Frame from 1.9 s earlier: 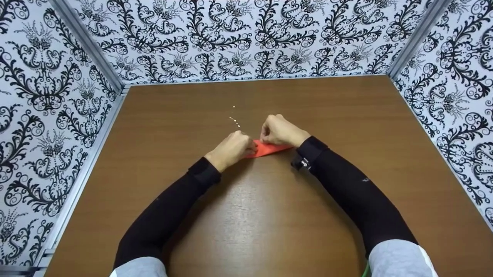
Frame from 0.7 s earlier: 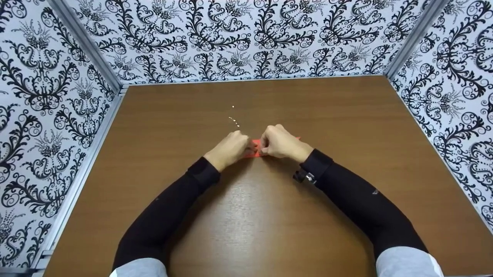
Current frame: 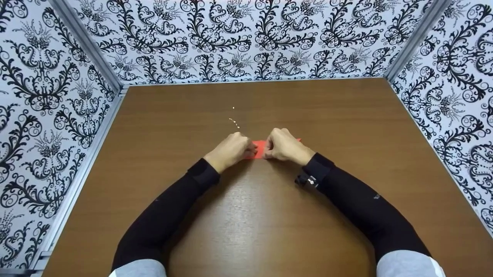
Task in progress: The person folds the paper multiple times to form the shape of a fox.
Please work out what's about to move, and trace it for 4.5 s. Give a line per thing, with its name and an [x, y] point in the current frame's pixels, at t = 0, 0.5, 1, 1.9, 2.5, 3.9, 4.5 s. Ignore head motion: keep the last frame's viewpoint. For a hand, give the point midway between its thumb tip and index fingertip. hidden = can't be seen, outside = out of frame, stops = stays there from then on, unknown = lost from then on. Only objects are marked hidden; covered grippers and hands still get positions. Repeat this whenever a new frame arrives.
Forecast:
right hand: [267, 157] [275, 157] [284, 157] [290, 157] [282, 152] [279, 154] [287, 144]

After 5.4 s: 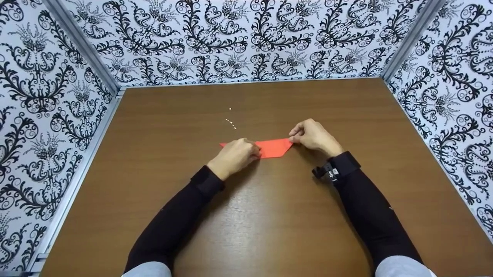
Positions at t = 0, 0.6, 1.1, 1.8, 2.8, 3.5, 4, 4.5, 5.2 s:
red-orange origami paper: [263, 148] [263, 144] [263, 140] [265, 123] [269, 127] [266, 128] [266, 128] [269, 130] [263, 124]
left hand: [260, 161] [258, 140] [260, 137] [259, 129] [266, 137] [264, 137] [264, 139] [266, 141] [259, 131]
right hand: [291, 140] [293, 131] [290, 123] [269, 131] [272, 137] [274, 131] [275, 126] [280, 118] [271, 134]

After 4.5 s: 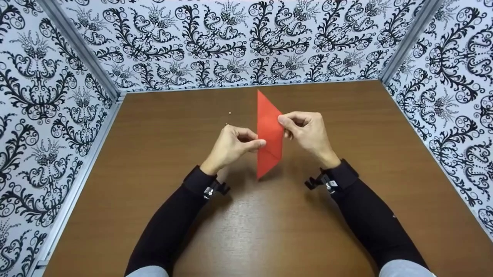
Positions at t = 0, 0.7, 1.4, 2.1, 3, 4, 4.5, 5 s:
red-orange origami paper: [269, 134] [262, 128] [260, 126] [257, 126] [256, 155] [259, 159] [264, 157] [263, 155]
left hand: [266, 145] [259, 135] [256, 130] [253, 131] [256, 151] [256, 155] [261, 166] [259, 167]
right hand: [280, 122] [271, 137] [267, 146] [273, 133] [281, 136] [287, 145] stops

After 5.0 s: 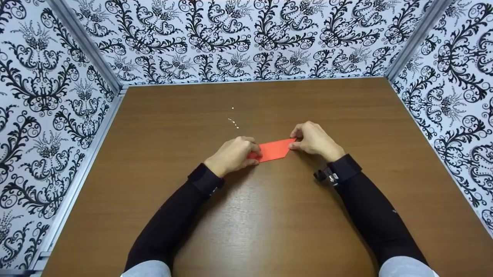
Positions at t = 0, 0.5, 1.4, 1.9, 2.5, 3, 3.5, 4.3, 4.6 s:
right hand: [292, 144] [291, 143] [280, 157] [273, 167] [272, 173] [271, 173] [269, 173] [272, 152] [268, 148]

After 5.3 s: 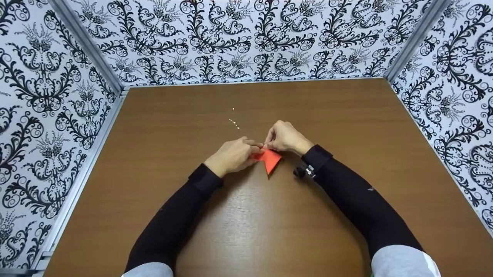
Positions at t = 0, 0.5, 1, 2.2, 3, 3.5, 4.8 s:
red-orange origami paper: [267, 158] [267, 158] [268, 159] [267, 159] [264, 157] [257, 154] [257, 153]
left hand: [262, 160] [261, 160] [261, 160] [262, 160] [259, 155] [233, 150] [233, 149]
right hand: [266, 149] [268, 150] [277, 155] [281, 153] [270, 158] stops

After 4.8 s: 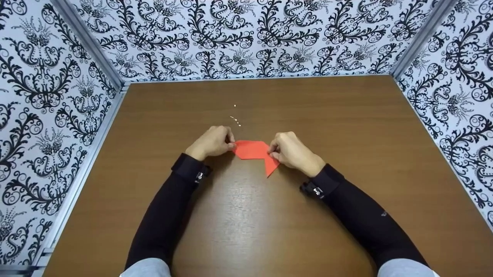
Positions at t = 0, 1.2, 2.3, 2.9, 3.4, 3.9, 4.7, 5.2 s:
red-orange origami paper: [258, 152] [264, 154] [265, 156] [265, 158] stops
left hand: [235, 147] [255, 163] [260, 171] stops

